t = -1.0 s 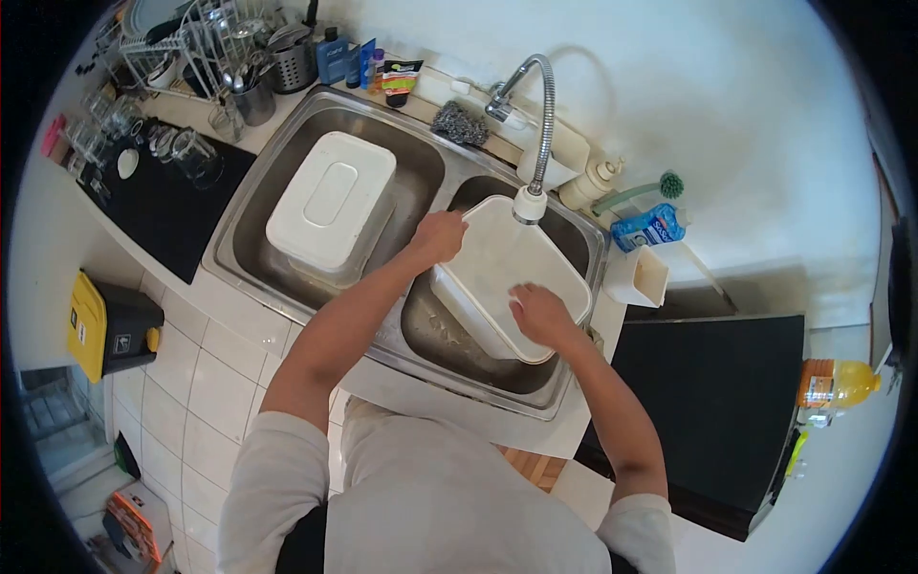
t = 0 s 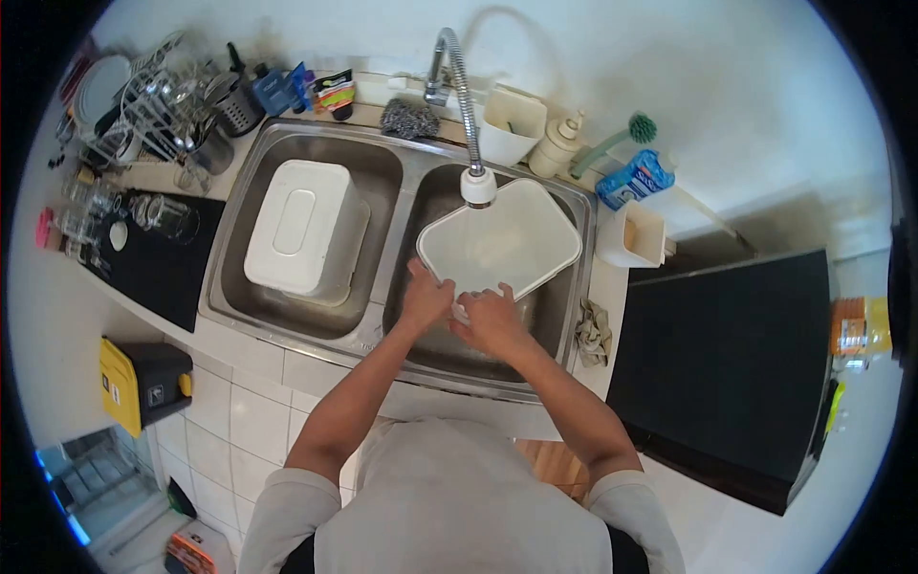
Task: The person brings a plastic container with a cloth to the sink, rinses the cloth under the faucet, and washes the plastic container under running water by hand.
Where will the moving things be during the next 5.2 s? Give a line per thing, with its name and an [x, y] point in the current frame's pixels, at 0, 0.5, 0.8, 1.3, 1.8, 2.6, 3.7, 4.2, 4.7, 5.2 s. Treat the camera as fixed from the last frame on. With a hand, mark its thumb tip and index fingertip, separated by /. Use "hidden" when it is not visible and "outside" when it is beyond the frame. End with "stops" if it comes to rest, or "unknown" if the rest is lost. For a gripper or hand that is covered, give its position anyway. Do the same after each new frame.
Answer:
large white plastic container: [499, 247] [504, 264] [491, 280] [501, 276] [491, 299] [513, 348] [544, 356] [556, 348] [479, 313] [436, 322]
left hand: [443, 279]/[419, 257] [465, 221]/[468, 206] [488, 211]/[483, 205] [478, 207]/[470, 203] [429, 229]/[429, 235] [465, 258]/[467, 268] [456, 246]/[454, 230] [475, 342]/[475, 317] [391, 319]/[410, 303] [393, 333]/[412, 321]
right hand: [459, 318]/[467, 310] [494, 343]/[491, 341] [503, 359]/[499, 344] [453, 347]/[466, 333] [512, 304]/[519, 293] [456, 394]/[478, 388] [554, 332]/[592, 345] [498, 327]/[520, 299] [626, 222]/[629, 219] [476, 102]/[479, 102]

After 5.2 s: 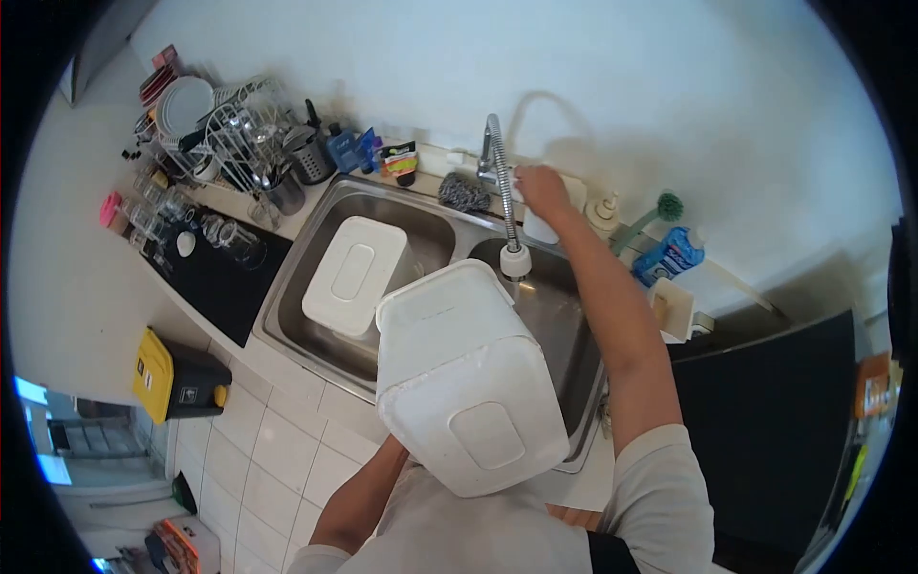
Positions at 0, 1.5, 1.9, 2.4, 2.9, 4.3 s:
large white plastic container: [468, 380] [518, 402] [504, 416] [506, 418] [508, 402] [359, 293]
cream plastic container with handle: [356, 276] [356, 276] [356, 276] [387, 283] [406, 273] [269, 190]
left hand: [427, 384]/[446, 377] [336, 314]/[343, 299] [328, 293]/[328, 288] [355, 293]/[350, 295] [362, 277]/[372, 291] [237, 222]/[261, 218]
right hand: [520, 183]/[523, 182] [519, 446]/[509, 427] [488, 458]/[480, 438] [490, 457]/[483, 438] [499, 447]/[491, 427] [405, 309]/[396, 313]

